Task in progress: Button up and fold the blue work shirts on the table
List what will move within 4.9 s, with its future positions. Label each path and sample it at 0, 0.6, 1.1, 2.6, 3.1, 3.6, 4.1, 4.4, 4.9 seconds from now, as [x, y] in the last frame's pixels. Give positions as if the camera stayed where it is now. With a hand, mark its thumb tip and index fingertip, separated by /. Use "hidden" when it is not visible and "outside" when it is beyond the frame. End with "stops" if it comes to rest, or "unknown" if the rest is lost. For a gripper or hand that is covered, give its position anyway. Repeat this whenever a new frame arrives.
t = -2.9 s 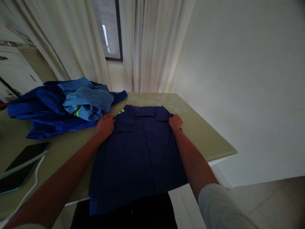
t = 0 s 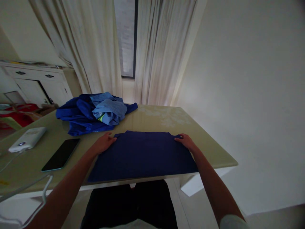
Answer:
navy blue work shirt: [145, 154] [142, 152] [144, 150] [178, 118] stops
light blue work shirt with yellow stripe: [109, 109] [109, 109] [109, 109] [111, 108] [147, 135] [147, 134] [148, 134] [147, 133] [143, 137]
left hand: [118, 138]/[116, 134] [117, 143]/[118, 138] [105, 144]/[107, 144] [112, 114]/[111, 112] [152, 151]/[154, 145] [120, 127]/[121, 125] [134, 135]/[134, 133] [125, 128]/[126, 134] [133, 141]/[125, 135]
right hand: [175, 139]/[177, 136] [165, 137]/[167, 132] [163, 158]/[158, 157] [155, 132]/[154, 129] [156, 129]/[157, 126] [172, 122]/[172, 120] [178, 124]/[186, 120] [184, 126]/[191, 121] [165, 127]/[167, 120]

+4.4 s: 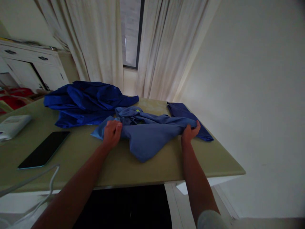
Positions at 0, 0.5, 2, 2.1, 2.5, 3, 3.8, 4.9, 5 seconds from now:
light blue work shirt with yellow stripe: [147, 130] [142, 134] [145, 148] [145, 150] [145, 152] [144, 143] [154, 141] [158, 140] [154, 151]
left hand: [123, 123]/[123, 130] [131, 138]/[123, 130] [112, 129]/[109, 124] [111, 129]/[113, 123] [112, 121]/[105, 120] [108, 107]/[110, 101] [128, 147]/[129, 149] [136, 146]/[138, 140] [134, 176]/[138, 166]
right hand: [189, 125]/[197, 120] [168, 125]/[171, 117] [191, 116]/[188, 113] [198, 118]/[195, 118] [167, 123]/[172, 117] [180, 112]/[180, 112] [175, 180]/[175, 165] [211, 161]/[209, 158] [206, 174]/[202, 169]

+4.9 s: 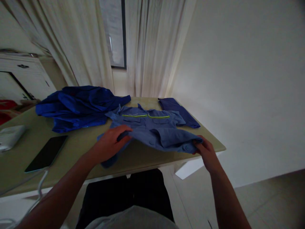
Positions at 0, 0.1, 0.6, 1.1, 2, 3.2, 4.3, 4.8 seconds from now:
light blue work shirt with yellow stripe: [149, 130] [147, 140] [144, 144] [143, 147] [145, 141] stops
left hand: [130, 137]/[132, 133] [131, 161]/[134, 155] [135, 132]/[133, 124] [134, 134]/[131, 132] [139, 112]/[137, 114] [135, 108]/[136, 106] [140, 109]/[139, 110] [135, 107]/[137, 107]
right hand: [193, 141]/[193, 140] [191, 152]/[188, 150] [154, 127]/[154, 122] [147, 113]/[150, 114] [149, 113]/[151, 111] [154, 113]/[153, 109] [148, 115]/[146, 112] [145, 114]/[145, 114]

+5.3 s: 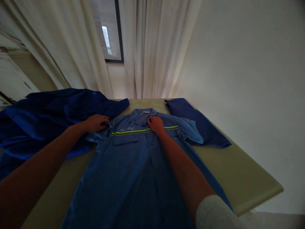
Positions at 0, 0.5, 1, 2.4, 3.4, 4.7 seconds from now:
light blue work shirt with yellow stripe: [145, 164] [144, 164] [147, 162] [150, 166] [150, 174] [150, 175]
left hand: [107, 124]/[109, 122] [123, 126]/[124, 120] [145, 135]/[144, 127] [147, 132]/[150, 132] [153, 151]/[155, 154] [152, 152]/[153, 152]
right hand: [148, 119]/[149, 120] [147, 115]/[148, 117] [145, 123]/[144, 122] [151, 133]/[154, 134] [156, 155]/[156, 154] [155, 158]/[153, 157]

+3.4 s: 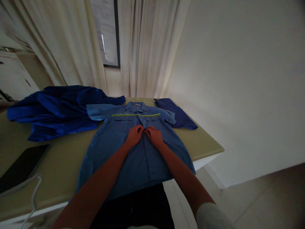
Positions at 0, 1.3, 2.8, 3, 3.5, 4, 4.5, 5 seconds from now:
left hand: [143, 128]/[144, 131] [143, 130]/[143, 130] [143, 129]/[143, 130] [143, 129]/[144, 129] [149, 133]/[145, 140] [154, 141]/[148, 145] [155, 140]/[150, 144] [153, 141]/[154, 142]
right hand: [145, 131]/[145, 132] [144, 133]/[143, 133] [145, 132]/[144, 133] [145, 131]/[146, 131] [148, 144]/[149, 144] [151, 148]/[150, 150] [151, 148]/[155, 148] [155, 144]/[156, 144]

